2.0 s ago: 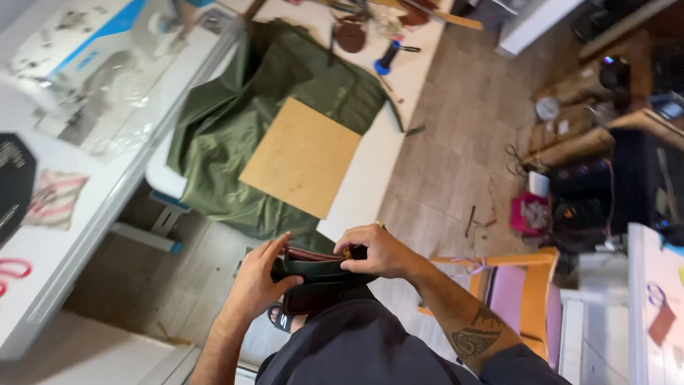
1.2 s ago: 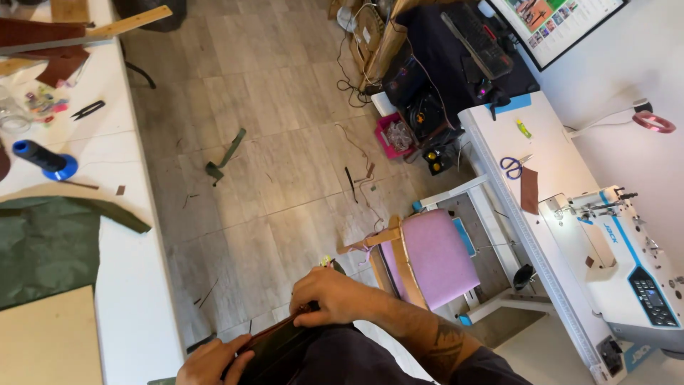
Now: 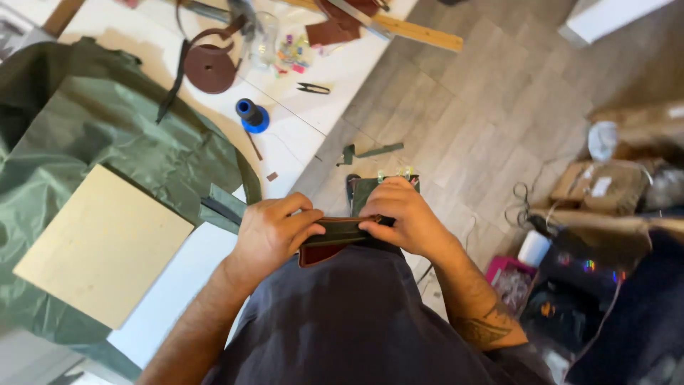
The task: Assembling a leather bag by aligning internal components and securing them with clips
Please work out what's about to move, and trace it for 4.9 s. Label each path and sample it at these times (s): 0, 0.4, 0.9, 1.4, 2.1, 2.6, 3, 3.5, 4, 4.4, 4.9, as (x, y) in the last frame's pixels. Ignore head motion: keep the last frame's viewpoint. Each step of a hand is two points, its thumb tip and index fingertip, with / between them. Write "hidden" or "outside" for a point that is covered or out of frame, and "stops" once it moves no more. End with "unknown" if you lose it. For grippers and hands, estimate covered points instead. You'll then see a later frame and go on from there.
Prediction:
leather bag with green lining: (340, 229) (358, 157) (275, 168) (229, 153) (282, 106) (283, 97) (278, 105) (283, 130) (279, 131) (268, 132) (274, 130)
blue sewing clip: hidden hidden hidden (310, 55) (300, 108) hidden hidden hidden hidden hidden hidden
left hand: (324, 225)/(319, 216) (346, 162)/(338, 165) (276, 179)/(270, 192) (228, 160)/(224, 173) (266, 98)/(268, 125) (276, 87)/(271, 101) (264, 90)/(263, 98) (263, 96)/(264, 109) (247, 133)/(246, 117) (250, 133)/(243, 129) (251, 120)/(258, 110)
right hand: (357, 223)/(361, 219) (369, 151)/(372, 145) (318, 60)/(303, 53) (300, 58)/(296, 55) (296, 112)/(302, 100) (285, 107)/(295, 101) (287, 103)/(295, 102) (281, 111)/(285, 117) (280, 96)/(289, 102) (269, 103)/(277, 108) (277, 104)/(283, 112)

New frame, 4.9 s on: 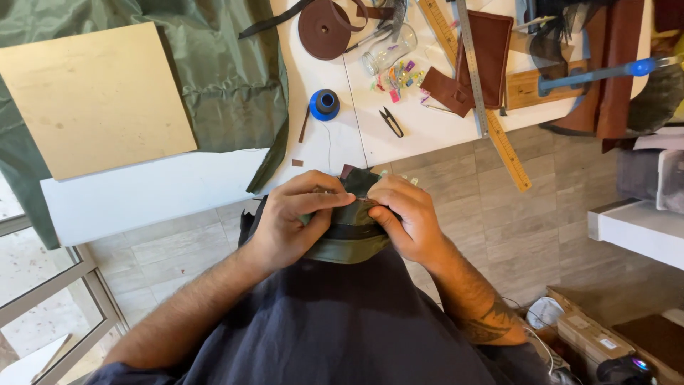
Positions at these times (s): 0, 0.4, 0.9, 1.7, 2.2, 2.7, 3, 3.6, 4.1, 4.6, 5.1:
leather bag with green lining: (347, 222) (350, 224) (337, 205) (279, 163) (336, 162) (428, 157) (441, 154) (425, 151) (386, 173) (376, 173) (339, 174)
purple sewing clip: (424, 98) (424, 98) (424, 98) (424, 98) (424, 98) (424, 98) (423, 91) (432, 113) (387, 170) (381, 164) hidden
left hand: (336, 198)/(350, 201) (347, 198)/(357, 192) (334, 178)/(348, 176) (294, 144)/(298, 143) (340, 149)/(339, 146) (406, 154)/(395, 149) (417, 145)/(403, 147) (413, 148)/(402, 141) (386, 175)/(380, 166) (380, 164)/(372, 157) (311, 174)/(303, 127)
right hand: (369, 205)/(366, 205) (369, 204)/(365, 207) (354, 186)/(356, 194) (301, 143)/(303, 157) (346, 142)/(345, 145) (427, 103)/(425, 95) (424, 91)/(426, 96) (440, 108)/(444, 102) (395, 166)/(415, 163) (377, 180)/(374, 151) (415, 136)/(410, 128)

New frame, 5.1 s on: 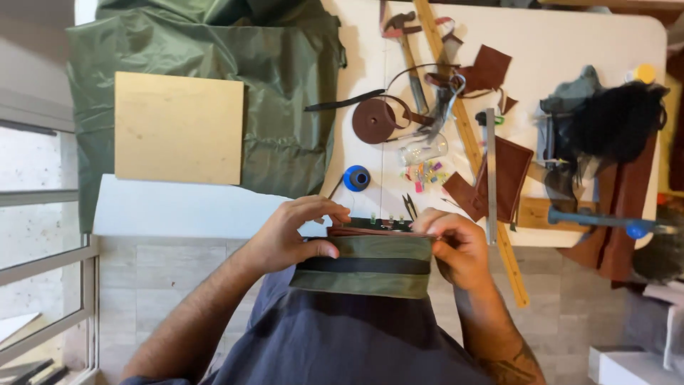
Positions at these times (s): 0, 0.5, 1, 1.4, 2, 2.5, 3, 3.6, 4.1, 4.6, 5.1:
leather bag with green lining: (363, 259) (377, 246) (393, 237) (390, 230) (384, 234) (384, 228) (390, 236) (387, 235) (392, 230) (355, 229) (345, 231)
blue sewing clip: hidden hidden hidden hidden hidden hidden hidden hidden hidden (384, 215) (370, 211)
purple sewing clip: hidden hidden hidden hidden hidden hidden hidden hidden hidden (388, 221) (375, 217)
left hand: (343, 255)/(347, 216) (347, 238)/(351, 208) (372, 217)/(369, 211) (376, 218)/(373, 217) (372, 218)/(365, 217) (367, 218)/(364, 212) (391, 224)/(376, 228) (385, 228)/(378, 231) (393, 226)/(383, 230) (356, 230)/(346, 229) (345, 229)/(332, 235)
right hand: (431, 247)/(428, 237) (452, 232)/(453, 223) (455, 231)/(443, 221) (425, 223)/(424, 217) (409, 230)/(408, 227) (414, 230)/(415, 230) (410, 232)/(412, 229) (415, 238)/(414, 233) (411, 232)/(409, 230) (439, 201)/(438, 190) (445, 183)/(438, 173)

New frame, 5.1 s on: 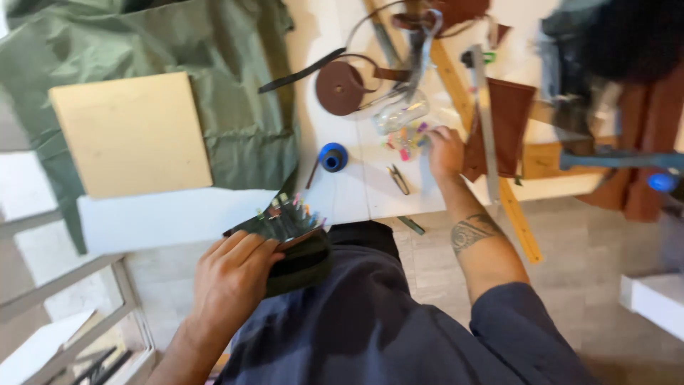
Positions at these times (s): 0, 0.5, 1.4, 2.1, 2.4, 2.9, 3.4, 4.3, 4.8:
leather bag with green lining: (286, 248) (275, 261) (295, 250) (294, 248) (294, 249) (292, 250) (290, 257) (284, 244) (282, 238)
blue sewing clip: (314, 219) (301, 228) (312, 226) (312, 221) (310, 222) (305, 226) hidden hidden hidden
purple sewing clip: (322, 224) (310, 230) (325, 228) (326, 225) hidden hidden hidden hidden (337, 220)
yellow sewing clip: hidden (443, 131) (345, 231) (330, 240) (318, 232) (310, 239) (306, 239) (313, 226) (318, 226)
left hand: (284, 247)/(273, 254) (271, 254)/(265, 252) (292, 239)/(284, 246) (292, 238)/(286, 244) (291, 240)/(285, 243) (286, 241)/(284, 248) (293, 240)/(288, 247) (263, 236)/(265, 227) (273, 236)/(274, 232)
right hand: (430, 143)/(421, 132) (435, 133)/(440, 119) (347, 233)/(352, 224) (329, 236)/(335, 226) (318, 233)/(322, 223) (305, 242)/(334, 248) (285, 259)/(281, 224) (304, 233)/(301, 222) (382, 178)/(380, 175)

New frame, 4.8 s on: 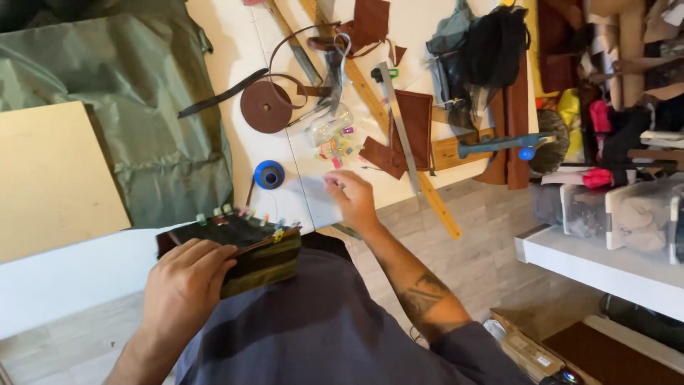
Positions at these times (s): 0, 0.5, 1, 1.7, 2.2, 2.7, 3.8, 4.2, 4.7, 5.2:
leather bag with green lining: (244, 255) (239, 263) (254, 258) (251, 272) (261, 281) (253, 269) (244, 284) (248, 285) (257, 285) (261, 284)
yellow sewing clip: (278, 235) (263, 237) hidden hidden hidden hidden hidden hidden hidden hidden
red sewing clip: hidden (363, 152) (285, 237) (271, 263) hidden hidden hidden hidden hidden hidden
left hand: (234, 255)/(233, 250) (220, 266)/(216, 264) (251, 259)/(246, 257) (256, 272)/(248, 273) (259, 272)/(253, 264) (241, 252)/(245, 252) (257, 273)/(259, 261) (254, 273)/(255, 268) (267, 271)/(264, 269) (274, 266)/(271, 267)
right hand: (327, 183)/(323, 180) (363, 155)/(366, 153) (280, 240)/(292, 237) (268, 268)/(291, 260) (257, 277)/(258, 270) (268, 265)/(270, 256) (275, 280)/(280, 269) (269, 279)/(267, 266) (281, 272)/(280, 266) (285, 271)/(284, 266)

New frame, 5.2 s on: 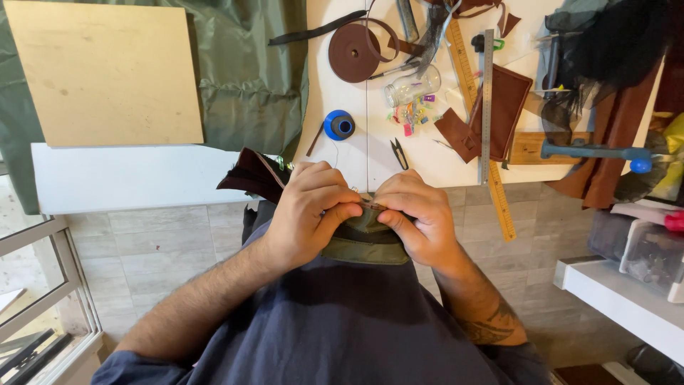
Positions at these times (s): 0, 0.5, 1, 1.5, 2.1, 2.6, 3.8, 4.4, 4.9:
leather bag with green lining: (347, 219) (370, 219) (374, 224) (370, 225) (365, 222) (360, 222) (353, 227) (352, 226) (354, 208)
red sewing clip: hidden hidden (398, 213) (396, 212) hidden hidden hidden hidden (397, 198)
pale green sewing clip: hidden hidden hidden (432, 120) (395, 207) (394, 207) hidden hidden (392, 212)
left hand: (365, 204)/(358, 207) (374, 206)/(371, 203) (366, 216)/(365, 215) (363, 219)/(359, 218) (369, 212)/(367, 212) (373, 209)/(367, 209) (371, 237)/(364, 228) (381, 233)/(375, 223) (370, 220)/(372, 215)
right hand: (376, 212)/(371, 209) (388, 212)/(381, 210) (453, 144)/(456, 132) (436, 114)/(435, 113) (399, 210)/(434, 200) (382, 233)/(384, 201) (364, 232)/(375, 229) (371, 232)/(377, 227) (401, 218)/(403, 195)

